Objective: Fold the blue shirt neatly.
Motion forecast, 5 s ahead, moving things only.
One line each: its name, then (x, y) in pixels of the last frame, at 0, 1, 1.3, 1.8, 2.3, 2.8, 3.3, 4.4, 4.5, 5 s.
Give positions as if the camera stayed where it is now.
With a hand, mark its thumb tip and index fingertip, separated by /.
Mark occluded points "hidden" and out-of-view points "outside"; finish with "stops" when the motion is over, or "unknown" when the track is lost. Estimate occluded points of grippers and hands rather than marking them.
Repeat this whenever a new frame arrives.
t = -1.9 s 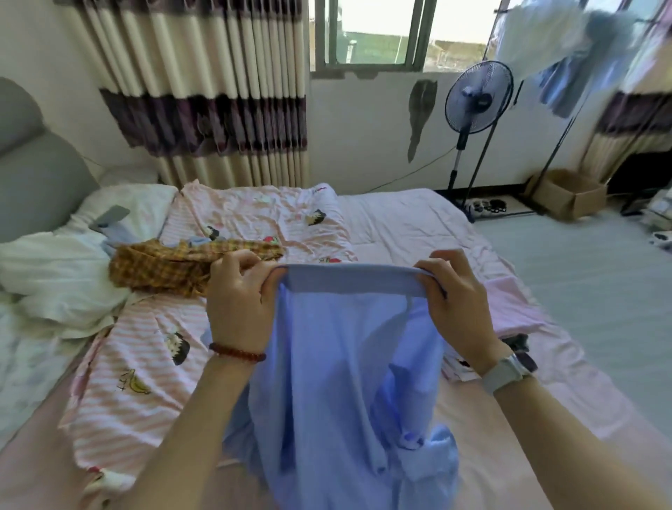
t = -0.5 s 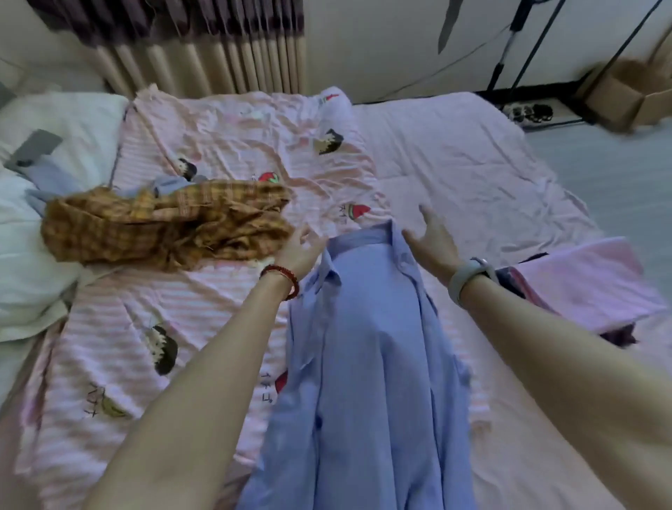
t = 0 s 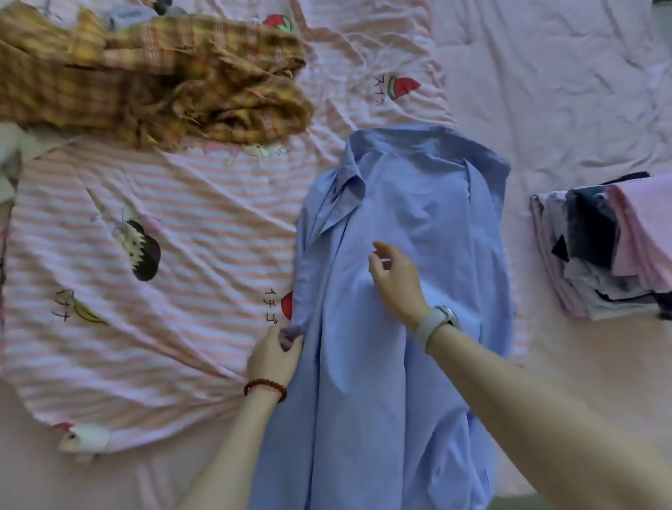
blue button-up shirt: (386, 331) (390, 310) (396, 315) (377, 305) (382, 313) (380, 328) (385, 339) (382, 350) (378, 349) (368, 345)
left hand: (299, 337)/(293, 337) (305, 280)/(291, 285) (314, 297)/(314, 298) (259, 303)/(220, 294) (313, 433)/(273, 401) (323, 474)/(288, 470) outside/(219, 509) (436, 420)/(425, 418) (422, 418)/(426, 428) (442, 439)/(409, 424)
right hand: (372, 256)/(371, 244) (425, 259)/(439, 246) (397, 353)/(412, 340) (413, 422)/(396, 409) (388, 455)/(372, 446) (445, 490)/(434, 478) (465, 430)/(489, 418) (482, 501)/(461, 463) (472, 501)/(459, 450) (479, 490)/(457, 451)

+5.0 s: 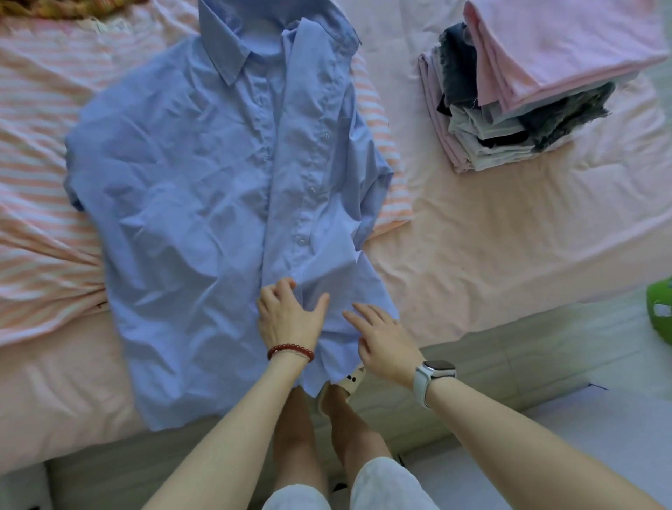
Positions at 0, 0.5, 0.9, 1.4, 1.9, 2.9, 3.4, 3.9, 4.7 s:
blue button-up shirt: (233, 210) (240, 222) (236, 205) (246, 163) (231, 139) (229, 175) (246, 153) (258, 175) (275, 144)
left hand: (321, 294)/(290, 286) (243, 329)/(251, 321) (259, 163)/(257, 153) (225, 45)/(228, 32) (186, 2)/(192, 5) (329, 149)/(326, 120) (328, 89)/(328, 109) (304, 112)/(301, 118) (312, 96)/(311, 100)
right hand: (362, 335)/(344, 307) (376, 342)/(369, 337) (353, 173)/(344, 163) (323, 43)/(334, 39) outside/(208, 9) (380, 195)/(376, 189) (335, 198)/(321, 204) (353, 189)/(369, 189) (528, 134)/(528, 138)

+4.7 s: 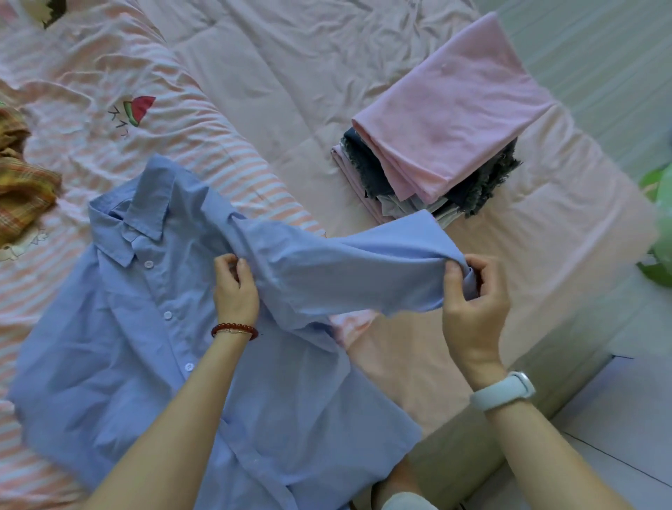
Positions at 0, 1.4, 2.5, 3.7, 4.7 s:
blue button-up shirt: (215, 352) (286, 283) (204, 380) (207, 342) (211, 332)
left hand: (240, 258)/(241, 258) (376, 206)/(371, 191) (175, 360)/(166, 346) (264, 233)/(261, 229) (259, 174)/(252, 189)
right hand: (452, 260)/(453, 264) (599, 215)/(612, 221) (304, 319)/(306, 305) (324, 288)/(322, 284) (320, 308)/(320, 306)

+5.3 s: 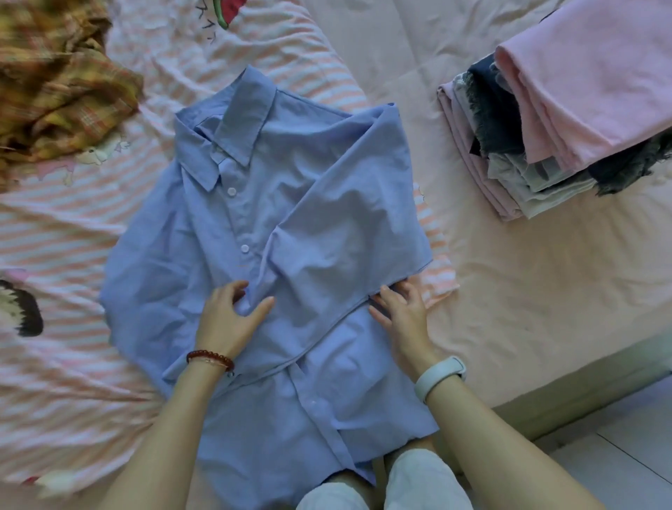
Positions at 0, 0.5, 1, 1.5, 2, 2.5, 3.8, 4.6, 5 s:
blue button-up shirt: (275, 294) (272, 304) (279, 297) (253, 312) (259, 311) (230, 323) (252, 324) (244, 341) (281, 321)
left hand: (269, 301)/(252, 292) (211, 376)/(209, 383) (208, 406)/(200, 425) (185, 367)/(190, 353) (145, 329)/(177, 325) (85, 377)/(78, 351) (145, 357)/(146, 344) (75, 272)/(93, 265) (193, 309)/(192, 282)
right hand: (380, 285)/(385, 278) (375, 298)/(374, 302) (262, 398)/(243, 377) (181, 322)/(192, 304) (172, 321)/(178, 303) (189, 321)/(184, 316) (213, 271)/(237, 244) (370, 293)/(371, 309) (422, 362)/(441, 346)

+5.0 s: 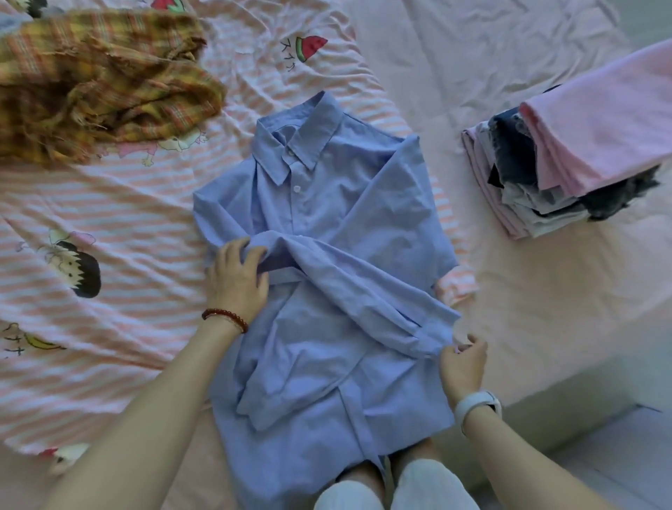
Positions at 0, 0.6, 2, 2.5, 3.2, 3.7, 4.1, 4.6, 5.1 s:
blue button-up shirt: (331, 300) (329, 295) (317, 264) (310, 245) (310, 274) (331, 352) stops
left hand: (257, 279)/(259, 255) (206, 296)/(218, 286) (243, 154)/(240, 173) (195, 142)/(191, 135) (192, 200)/(194, 196) (252, 390)/(252, 395) (209, 290)/(205, 283) (180, 291)/(169, 275) (212, 297)/(207, 305)
right hand: (450, 347)/(464, 336) (423, 285)/(424, 298) (376, 134)/(382, 115) (365, 100)/(363, 100) (382, 146)/(379, 148) (433, 350)/(422, 342) (415, 250)/(403, 231) (436, 236)/(428, 226) (440, 238)/(435, 234)

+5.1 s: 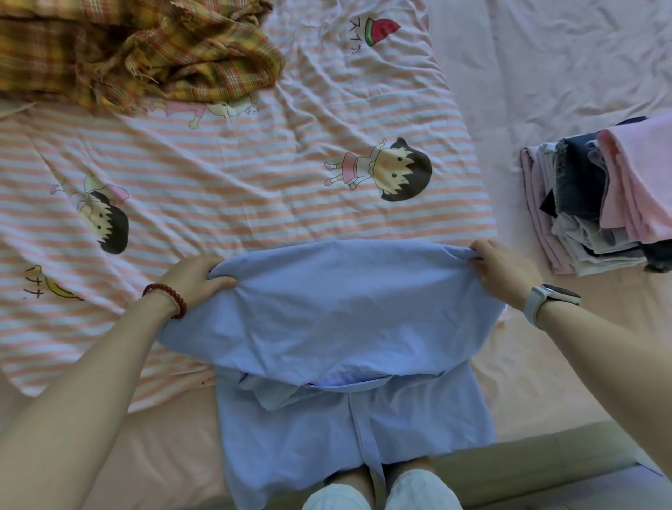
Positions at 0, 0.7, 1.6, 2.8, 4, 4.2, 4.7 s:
blue button-up shirt: (346, 358) (355, 280) (332, 251) (333, 286) (321, 287) (272, 300) (247, 309)
left hand: (235, 277)/(229, 284) (208, 196)/(200, 217) (161, 210)/(165, 200) (151, 247)/(160, 260) (325, 271)/(326, 253) (228, 276)/(252, 270) (174, 311)/(136, 309)
right hand: (481, 259)/(476, 254) (507, 115)/(493, 108) (510, 163)/(502, 161) (426, 215)/(425, 190) (430, 254)/(441, 251) (304, 268)/(312, 276) (291, 281)/(276, 263)

